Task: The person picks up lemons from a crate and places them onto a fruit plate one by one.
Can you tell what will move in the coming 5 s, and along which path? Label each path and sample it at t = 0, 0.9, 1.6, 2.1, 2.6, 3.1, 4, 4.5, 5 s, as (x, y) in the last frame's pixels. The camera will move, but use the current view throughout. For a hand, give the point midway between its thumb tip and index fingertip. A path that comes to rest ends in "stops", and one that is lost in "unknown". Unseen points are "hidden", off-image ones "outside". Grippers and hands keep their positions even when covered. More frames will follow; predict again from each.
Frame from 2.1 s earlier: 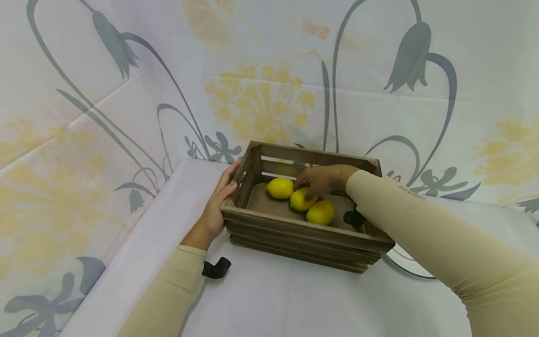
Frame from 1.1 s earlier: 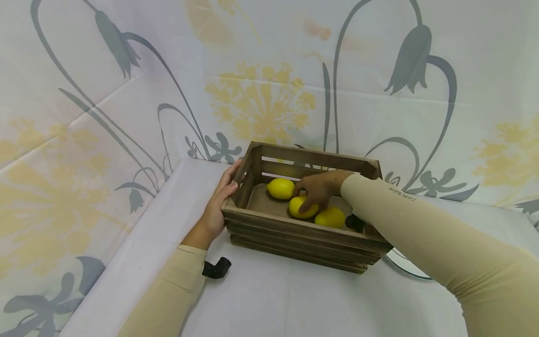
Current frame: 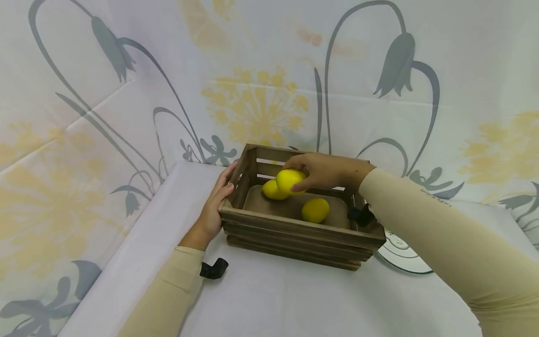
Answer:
yellow lemon: (291, 182) (302, 171) (313, 172) (326, 173) (341, 170) (364, 177) (388, 198) (391, 203) (402, 200)
right hand: (288, 181) (301, 171) (312, 172) (327, 172) (346, 170) (370, 181) (395, 201) (400, 208) (408, 204)

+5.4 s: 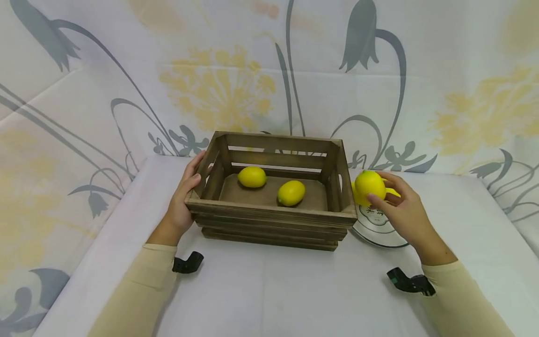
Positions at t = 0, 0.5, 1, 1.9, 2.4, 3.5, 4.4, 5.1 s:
yellow lemon: (370, 187) (364, 203) (364, 207) (363, 207) stops
right hand: (372, 184) (363, 199) (363, 203) (361, 202) (360, 202) (364, 199) (369, 191) (361, 200)

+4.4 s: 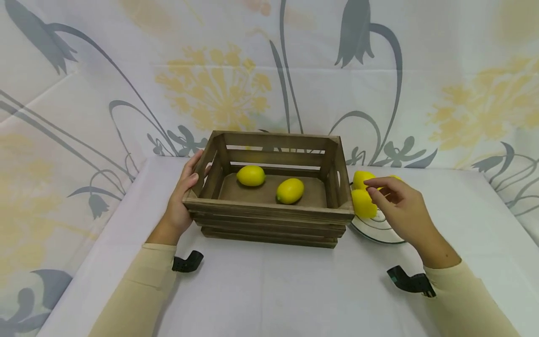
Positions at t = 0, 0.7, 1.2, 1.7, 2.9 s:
right hand: (367, 188) (359, 196) (353, 193) (338, 178) (291, 127)

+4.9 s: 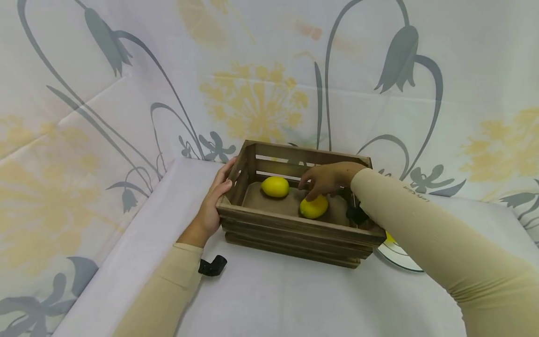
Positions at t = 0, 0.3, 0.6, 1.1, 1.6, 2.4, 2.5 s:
yellow lemon: (313, 206) (314, 208) (315, 209) (311, 211) (307, 211) (300, 189) (302, 185)
right hand: (305, 195) (309, 200) (309, 202) (304, 206) (300, 208) (296, 185) (297, 182)

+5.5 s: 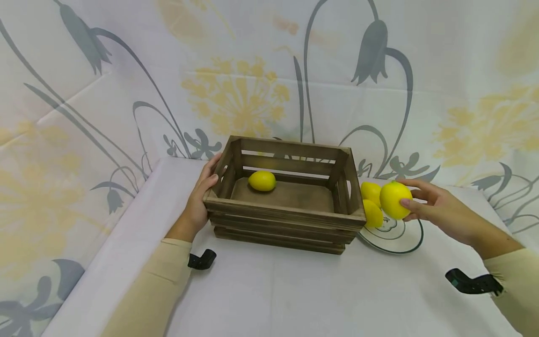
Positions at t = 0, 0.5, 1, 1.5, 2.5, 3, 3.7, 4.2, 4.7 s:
yellow lemon: (396, 200) (399, 208) (396, 214) (394, 219) stops
right hand: (399, 194) (400, 201) (398, 207) (395, 210) (395, 211) (402, 201) (390, 186) (376, 177) (359, 167)

